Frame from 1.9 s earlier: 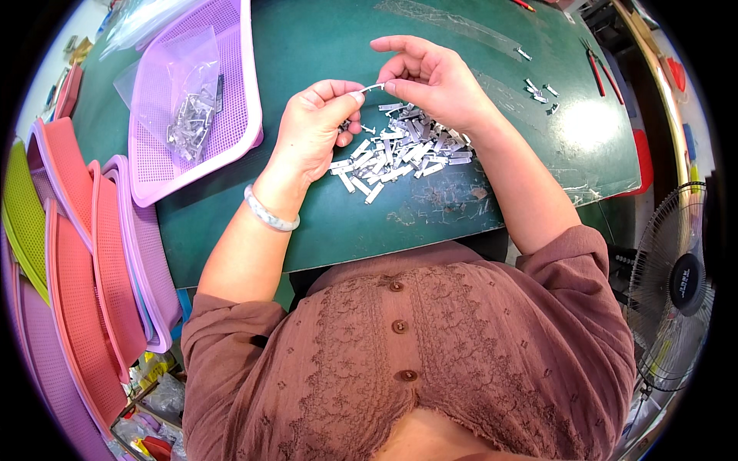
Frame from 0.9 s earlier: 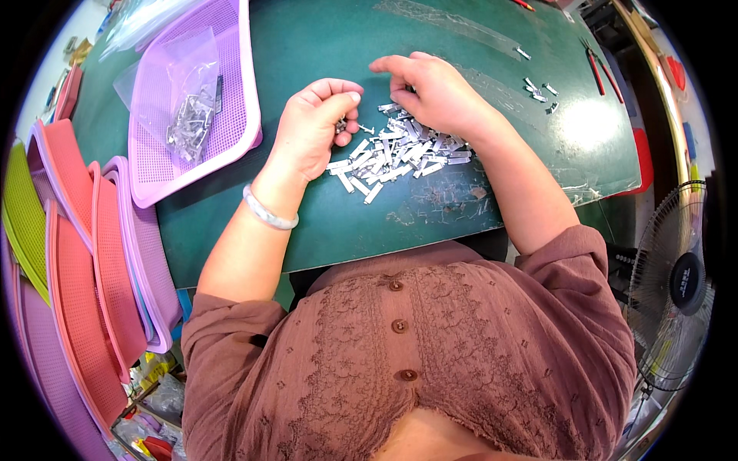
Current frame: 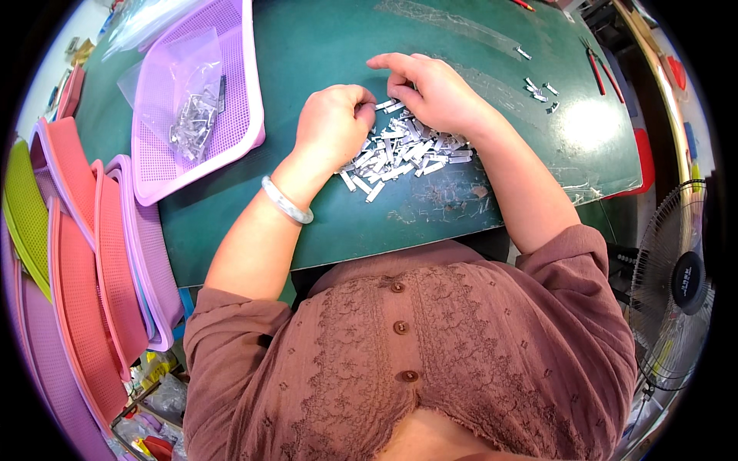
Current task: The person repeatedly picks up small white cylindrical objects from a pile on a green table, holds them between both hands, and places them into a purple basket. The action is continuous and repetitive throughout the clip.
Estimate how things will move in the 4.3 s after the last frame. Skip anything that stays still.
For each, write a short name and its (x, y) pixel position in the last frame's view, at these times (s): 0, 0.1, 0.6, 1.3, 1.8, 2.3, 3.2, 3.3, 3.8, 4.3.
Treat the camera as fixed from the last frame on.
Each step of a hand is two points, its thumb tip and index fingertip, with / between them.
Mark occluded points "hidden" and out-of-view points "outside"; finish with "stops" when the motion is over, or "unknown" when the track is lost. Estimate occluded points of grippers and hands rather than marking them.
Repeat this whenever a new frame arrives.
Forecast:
handful of small metal strips: hidden hidden hidden hidden hidden hidden (349, 114) (331, 110) hidden hidden
small white metal strip: (385, 105) (384, 105) (375, 97) (371, 89) (372, 85) (372, 82) (356, 73) (340, 60) hidden hidden
left hand: (368, 109)/(371, 102) (367, 109)/(370, 103) (360, 93)/(366, 97) (359, 88)/(367, 100) (364, 93)/(367, 94) (365, 93)/(367, 84) (355, 80)/(356, 87) (340, 69)/(337, 75) (172, 46)/(167, 51) (178, 34)/(174, 36)
right hand: (399, 92)/(374, 64) (400, 95)/(374, 66) (394, 90)/(375, 56) (390, 83)/(377, 50) (393, 86)/(376, 48) (395, 83)/(378, 37) (393, 86)/(375, 54) (392, 81)/(376, 54) (392, 79)/(376, 59) (390, 81)/(375, 64)

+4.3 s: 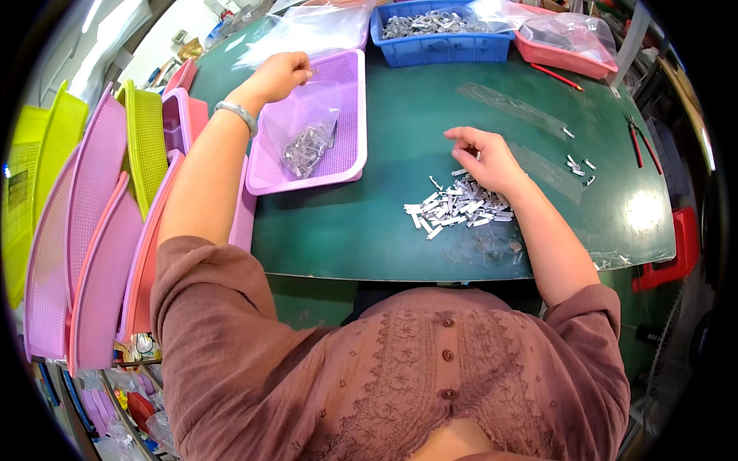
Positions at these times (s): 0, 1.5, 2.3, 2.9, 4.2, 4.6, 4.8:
small white metal strip: hidden hidden hidden (435, 166) (444, 157) (528, 144) (546, 134)
left hand: (307, 76)/(303, 76) (392, 199)/(394, 175) (439, 197)/(439, 183) (427, 175)/(429, 172) (429, 164)/(438, 161) stops
right hand: (459, 152)/(450, 137) (455, 184)/(439, 153) (471, 172)/(450, 159) (463, 168)/(445, 149) (455, 161)/(445, 136) (540, 146)/(537, 128) (558, 137)/(556, 125)

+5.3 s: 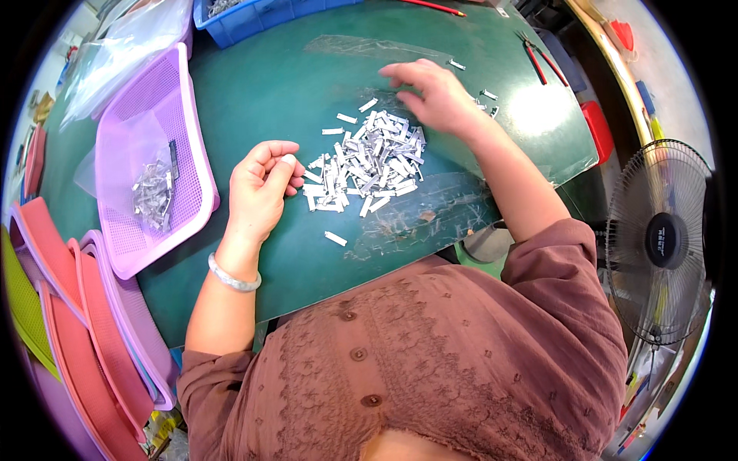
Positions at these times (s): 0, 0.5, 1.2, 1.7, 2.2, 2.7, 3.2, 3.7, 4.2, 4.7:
small white metal strip: (368, 105) (327, 132) (313, 147) (312, 149) (313, 147) (313, 148) (312, 147) (283, 155) hidden hidden
left hand: (290, 156)/(298, 150) (295, 154)/(299, 136) (297, 152)/(309, 156) (302, 156)/(305, 143) (302, 159)/(302, 138) (296, 152)/(301, 137) (304, 160)/(296, 132) (265, 147)/(277, 139) (295, 154)/(306, 157) (300, 155)/(309, 151)
right hand: (404, 92)/(386, 71) (338, 119)/(322, 101) (326, 131)/(311, 119) (327, 141)/(311, 112) (328, 138)/(314, 108) (328, 139)/(312, 108) (330, 145)/(311, 109) (334, 149)/(306, 129) (332, 138)/(310, 105) (329, 143)/(311, 105)

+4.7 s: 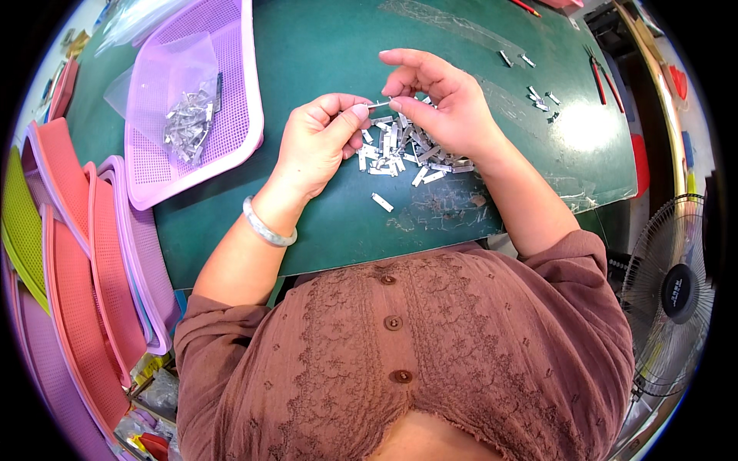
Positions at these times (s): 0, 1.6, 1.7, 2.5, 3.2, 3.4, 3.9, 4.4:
small white metal strip: (378, 105) (342, 112) (342, 112) hidden hidden hidden hidden hidden
left hand: (363, 108)/(371, 106) (331, 95)/(338, 91) (332, 97)/(339, 92) (359, 104)/(365, 98) stops
right hand: (396, 103)/(385, 59) (397, 109)/(373, 84) (397, 109)/(372, 85) (398, 94)/(387, 56) unknown

